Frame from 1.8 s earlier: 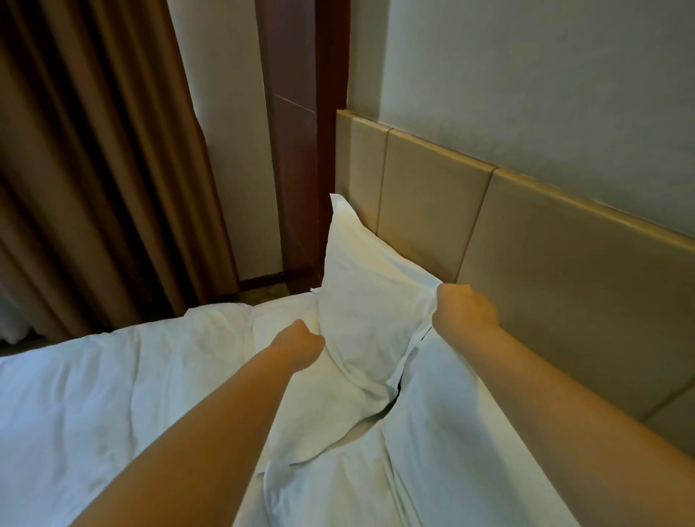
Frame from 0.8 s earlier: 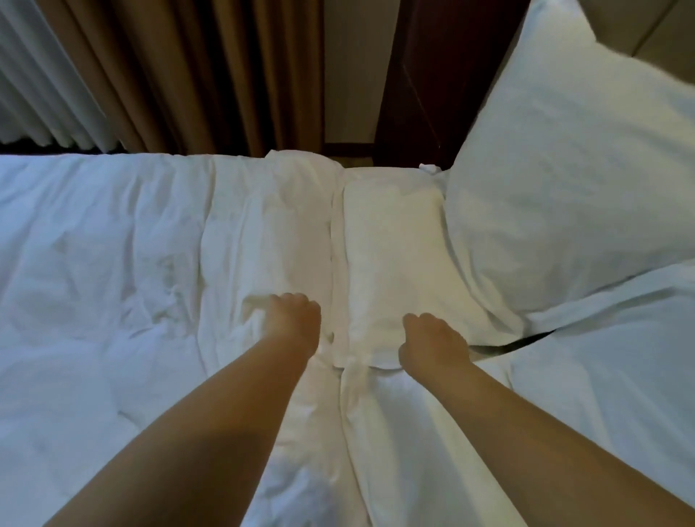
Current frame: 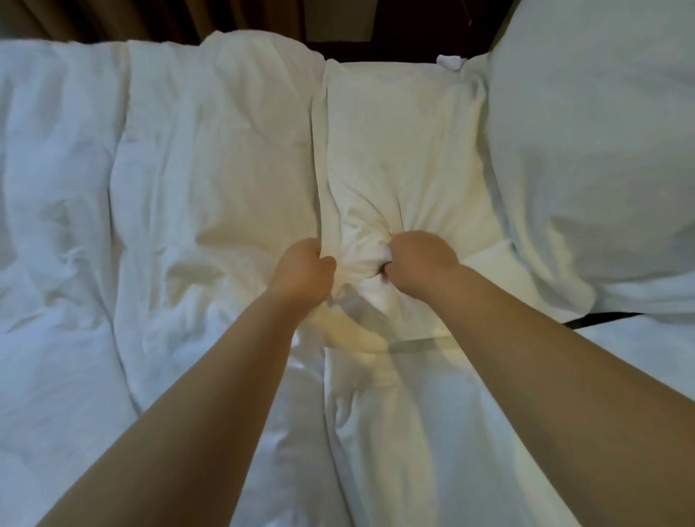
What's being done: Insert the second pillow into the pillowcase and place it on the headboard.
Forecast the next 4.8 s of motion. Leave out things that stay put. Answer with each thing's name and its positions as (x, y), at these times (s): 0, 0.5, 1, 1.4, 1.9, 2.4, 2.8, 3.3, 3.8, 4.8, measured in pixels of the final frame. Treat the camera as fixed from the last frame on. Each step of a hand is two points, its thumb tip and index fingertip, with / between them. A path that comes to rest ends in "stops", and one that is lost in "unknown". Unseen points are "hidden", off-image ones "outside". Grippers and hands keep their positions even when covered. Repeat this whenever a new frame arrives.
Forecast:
flat white pillow: (402, 185) (407, 220) stops
flat white pillow: (429, 440) (457, 474) (465, 496) (480, 495) (480, 495) (480, 495) (493, 515) outside outside outside
left hand: (318, 260)/(322, 268) (336, 354)/(322, 331) (338, 400)/(328, 416) (316, 339)/(311, 325) outside outside outside/(444, 524) outside outside outside
right hand: (383, 264)/(393, 261) (385, 371)/(385, 359) (417, 373)/(410, 379) (421, 373)/(408, 350) outside outside outside outside outside outside

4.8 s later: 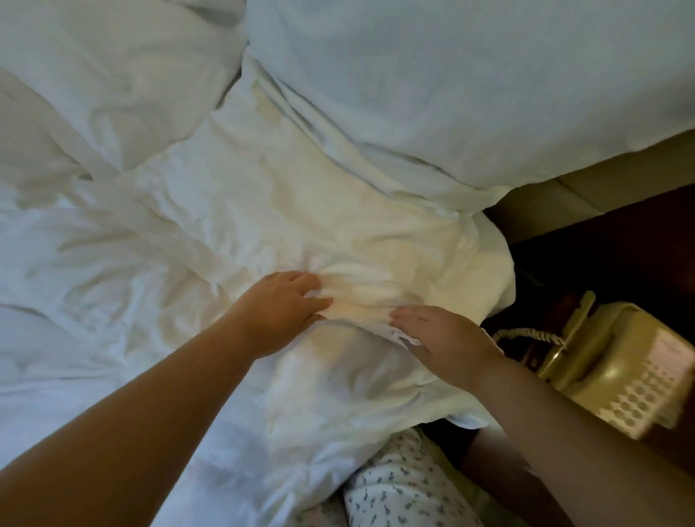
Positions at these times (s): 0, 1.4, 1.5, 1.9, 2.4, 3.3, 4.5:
white pillow: (467, 81) (467, 81) (467, 81) (467, 81) outside outside outside
flat white pillow: (315, 223) outside stops

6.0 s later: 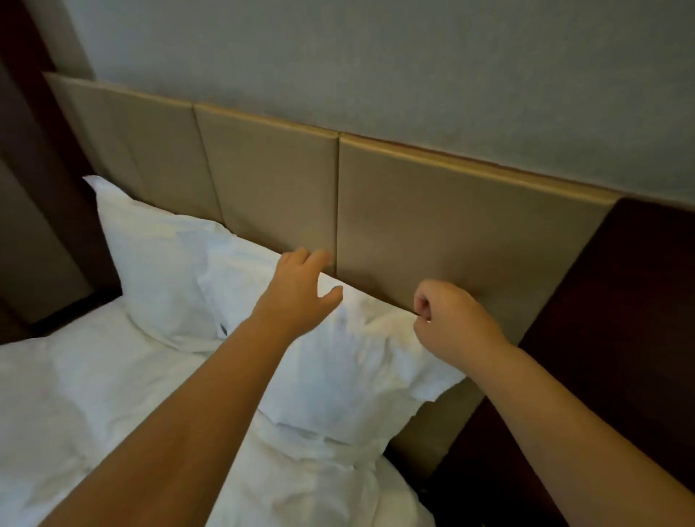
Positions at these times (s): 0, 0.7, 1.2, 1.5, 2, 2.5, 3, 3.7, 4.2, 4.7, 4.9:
white pillow: (161, 266) (161, 266) (161, 266) (161, 266) (161, 266) (159, 250) (156, 242) (160, 256) stops
left hand: (343, 283)/(333, 260) outside outside outside/(3, 403) (103, 299)/(103, 295) (184, 262)/(181, 262) (171, 280)/(168, 287) (156, 282)/(153, 281) (82, 353)/(81, 355) (111, 444)/(115, 436) (142, 422)/(148, 418)
right hand: (426, 317)/(423, 315) outside (24, 476)/(37, 452) (70, 378)/(76, 365) (161, 262)/(157, 254) (190, 222)/(183, 218) (178, 196)/(176, 200) (185, 243)/(198, 238) (182, 215)/(181, 213) (195, 357)/(200, 357) (200, 377)/(206, 380)

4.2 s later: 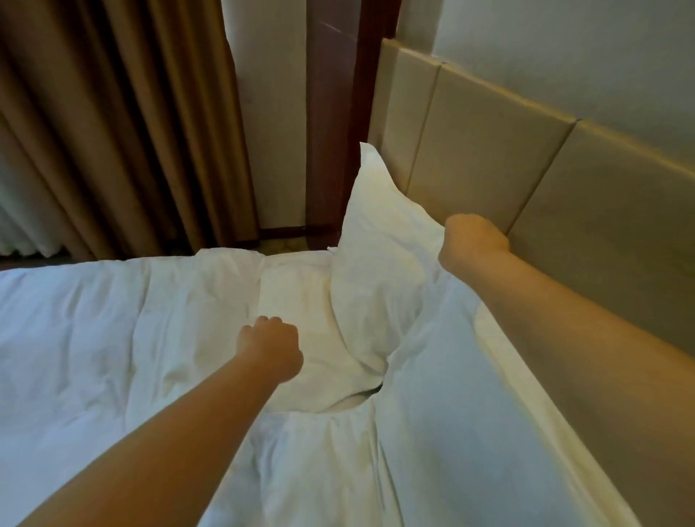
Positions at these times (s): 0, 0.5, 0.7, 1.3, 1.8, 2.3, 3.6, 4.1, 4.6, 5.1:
flat white pillow: (320, 467) (320, 467) (320, 467) (320, 467) (320, 467) (320, 467) outside outside outside outside
left hand: (291, 341)/(288, 336) (266, 412)/(270, 402) (292, 397)/(297, 395) (307, 390)/(309, 388) (289, 398)/(291, 397) outside outside outside outside outside
right hand: (453, 247)/(450, 241) (365, 384)/(368, 383) (353, 391)/(356, 395) (349, 378)/(349, 376) (348, 377)/(344, 369) outside outside outside outside outside

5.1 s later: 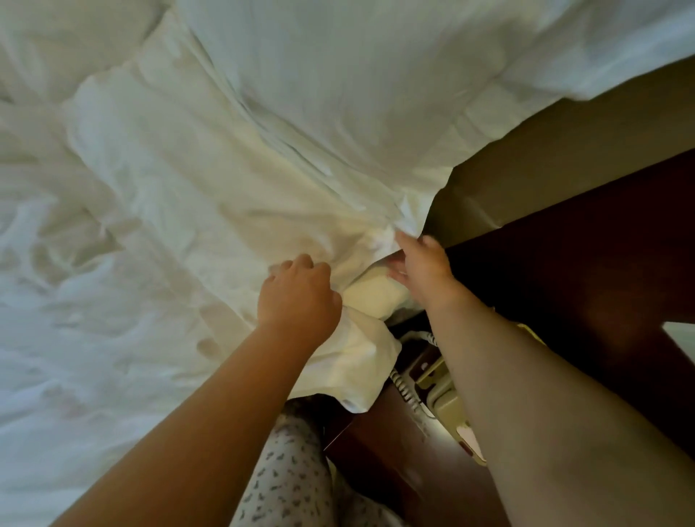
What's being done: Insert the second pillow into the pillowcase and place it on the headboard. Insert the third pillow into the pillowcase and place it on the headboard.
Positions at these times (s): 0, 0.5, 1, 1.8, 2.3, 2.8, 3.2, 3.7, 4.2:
white pillow: (380, 87) (380, 87) (380, 87) outside outside hidden hidden hidden hidden
flat white pillow: (223, 185) (230, 200) (220, 176) (220, 176) (220, 176) (220, 176) (220, 176) hidden hidden
left hand: (329, 282)/(323, 278) (318, 306)/(311, 300) (310, 286)/(304, 268) outside unknown
right hand: (394, 231)/(396, 238) (335, 289)/(347, 289) (385, 243)/(381, 238) outside unknown

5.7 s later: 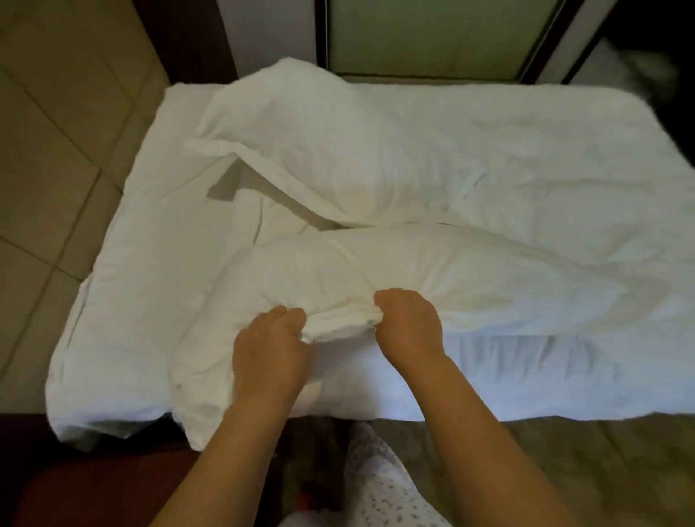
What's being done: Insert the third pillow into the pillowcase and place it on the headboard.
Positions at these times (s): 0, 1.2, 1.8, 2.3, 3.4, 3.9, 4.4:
plump white pillow: (375, 288) (369, 235) (391, 246) (377, 229) (48, 85) (71, 171) (149, 169)
left hand: (287, 348)/(297, 345) (338, 198)/(325, 163) (484, 180)/(492, 176) (451, 213)/(445, 210) outside outside (64, 65)/(40, 68)
right hand: (393, 315)/(377, 314) (462, 195)/(458, 188) (481, 246)/(492, 249) (453, 249)/(455, 253) outside outside (122, 41)/(120, 43)

